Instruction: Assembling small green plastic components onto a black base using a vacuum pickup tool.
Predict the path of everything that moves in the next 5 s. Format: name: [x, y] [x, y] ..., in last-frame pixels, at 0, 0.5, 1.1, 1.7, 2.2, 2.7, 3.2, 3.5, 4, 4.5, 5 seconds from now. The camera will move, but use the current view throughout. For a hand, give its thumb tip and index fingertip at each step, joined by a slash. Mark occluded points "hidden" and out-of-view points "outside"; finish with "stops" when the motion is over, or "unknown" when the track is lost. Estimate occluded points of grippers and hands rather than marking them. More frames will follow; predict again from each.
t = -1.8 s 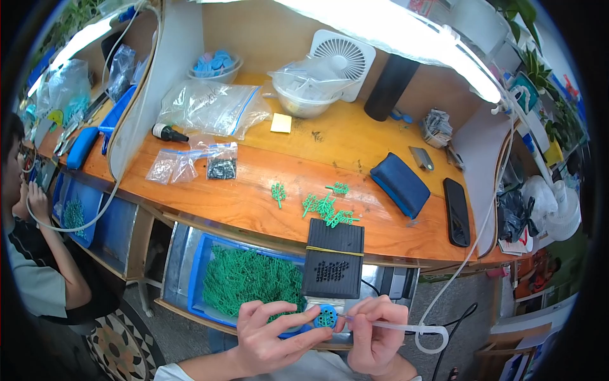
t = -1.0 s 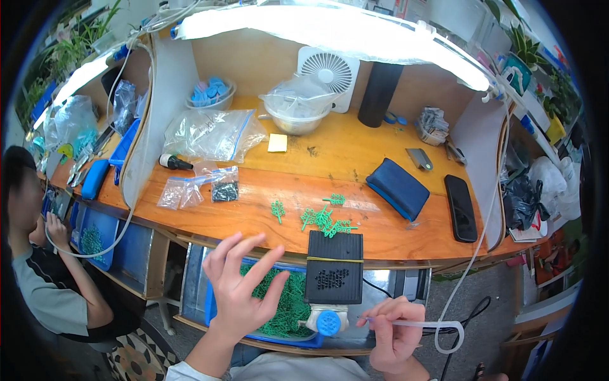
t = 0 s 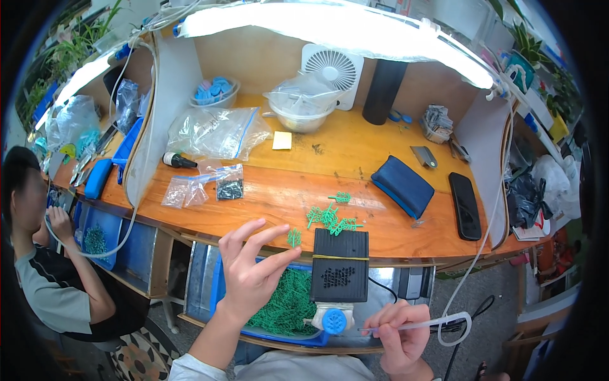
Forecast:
translucent vacuum pickup pen: [407, 327] [406, 324] [392, 314] [373, 315] [391, 293] [383, 285] [383, 317] [384, 322] [387, 284] [387, 318] [391, 307]
green plastic sprig: [294, 238] [334, 322] stops
left hand: [290, 260]/[295, 253] [325, 340]/[338, 335] [336, 337]/[340, 335] [338, 337]/[341, 334] [336, 339]/[345, 334] [336, 338]/[345, 333] [340, 339]/[343, 333] stops
right hand: [383, 325]/[394, 319] [385, 323]/[397, 316] [365, 315]/[373, 308] [341, 314]/[341, 306] [356, 295]/[362, 287] [353, 286]/[355, 280] [355, 312]/[354, 310] [351, 315]/[347, 312] [357, 284]/[357, 279] [357, 317]/[356, 315] [359, 308]/[359, 304]

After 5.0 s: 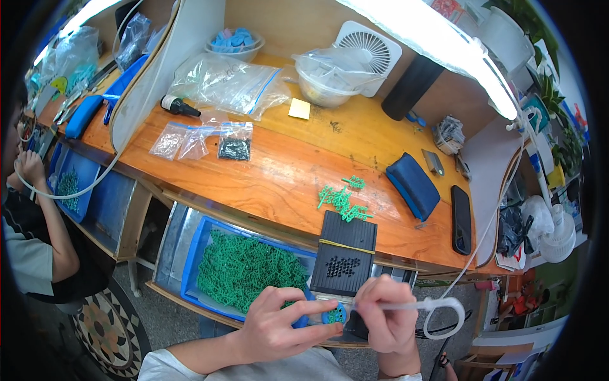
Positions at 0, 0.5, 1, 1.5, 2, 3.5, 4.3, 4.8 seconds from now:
translucent vacuum pickup pen: [392, 306] [396, 295] [386, 322] [399, 281] [387, 312] [383, 319] [390, 314] [393, 284]
right hand: [357, 303]/[361, 299] [364, 289]/[367, 287] [349, 317]/[352, 313] [368, 276]/[374, 272] [349, 310]/[352, 305] [343, 315]/[344, 310] [349, 307]/[351, 304] [359, 276]/[361, 271]

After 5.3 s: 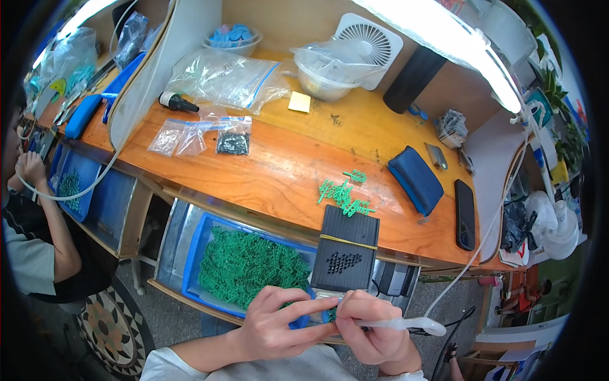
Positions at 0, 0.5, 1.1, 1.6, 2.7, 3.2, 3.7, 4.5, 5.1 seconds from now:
translucent vacuum pickup pen: [378, 324] [388, 316] [385, 272] [399, 315] [404, 318] [403, 319] [406, 315] [405, 300] [405, 301]
green plastic sprig: [326, 190] [326, 190] [326, 190] [326, 190] [326, 190] [326, 190] [323, 191] [323, 190] [316, 207]
left hand: [323, 331]/[335, 325] [325, 331]/[335, 325] [323, 331]/[338, 327] [322, 330]/[335, 328] [294, 259]/[293, 227] [305, 233]/[321, 203] [306, 237]/[315, 213] [301, 233]/[310, 200] [301, 236]/[313, 223]
right hand: [338, 318]/[337, 313] [346, 309]/[347, 307] [353, 268]/[354, 262] [369, 307]/[380, 300] [382, 310]/[389, 303] [381, 309]/[386, 306] [379, 307]/[384, 303] [377, 291]/[386, 283] unknown

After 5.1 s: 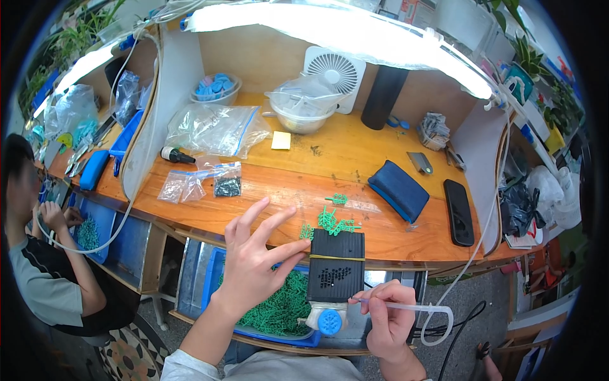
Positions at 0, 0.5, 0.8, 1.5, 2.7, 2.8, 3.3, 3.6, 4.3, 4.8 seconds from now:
translucent vacuum pickup pen: [399, 306] [399, 306] [402, 316] [407, 297] [403, 291] [384, 295] [368, 320] [368, 325] [381, 288] [376, 327]
green plastic sprig: [306, 231] [328, 321] [331, 323] [335, 320] [332, 325] [324, 320] [333, 324] stops
left hand: [298, 258]/[305, 246] [313, 333]/[322, 331] [324, 338]/[334, 335] [337, 337]/[335, 332] [328, 342]/[328, 336] [322, 339]/[330, 334] [326, 342]/[335, 334] stops

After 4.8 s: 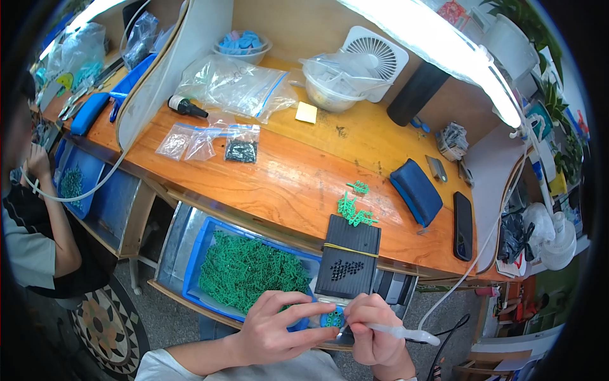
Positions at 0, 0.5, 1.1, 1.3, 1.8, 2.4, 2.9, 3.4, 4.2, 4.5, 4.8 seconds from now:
translucent vacuum pickup pen: [383, 329] [394, 297] [384, 315] [380, 322] [394, 304] [394, 314] [381, 339] [386, 292] [364, 340] [391, 304] [381, 290]
right hand: [350, 326]/[349, 319] [360, 299]/[361, 294] [358, 320]/[352, 313] [346, 323]/[344, 315] [357, 303]/[355, 298] [370, 318]/[362, 313] [347, 333]/[345, 326] [355, 291]/[354, 283] [332, 328]/[331, 325] [348, 309]/[350, 303] [350, 289]/[348, 283]

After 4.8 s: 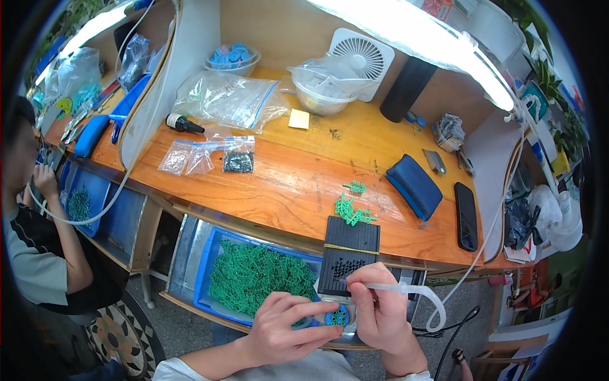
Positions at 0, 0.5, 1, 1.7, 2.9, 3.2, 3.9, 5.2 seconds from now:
translucent vacuum pickup pen: [383, 287] [382, 323] [368, 337] [386, 284] [385, 325] [397, 270] [405, 319] [407, 320]
left hand: [332, 335]/[335, 330] [327, 335]/[336, 331] [325, 337]/[335, 329] [331, 334]/[336, 329] [328, 334]/[339, 329] [325, 333]/[338, 331] [326, 335]/[337, 332] [340, 207]/[339, 187]
right hand: [352, 287]/[350, 281] [351, 328]/[346, 322] [332, 331]/[334, 328] [355, 285]/[355, 281] [354, 325]/[350, 321] [371, 273]/[371, 272] [380, 315]/[373, 306] [388, 320]/[380, 312]

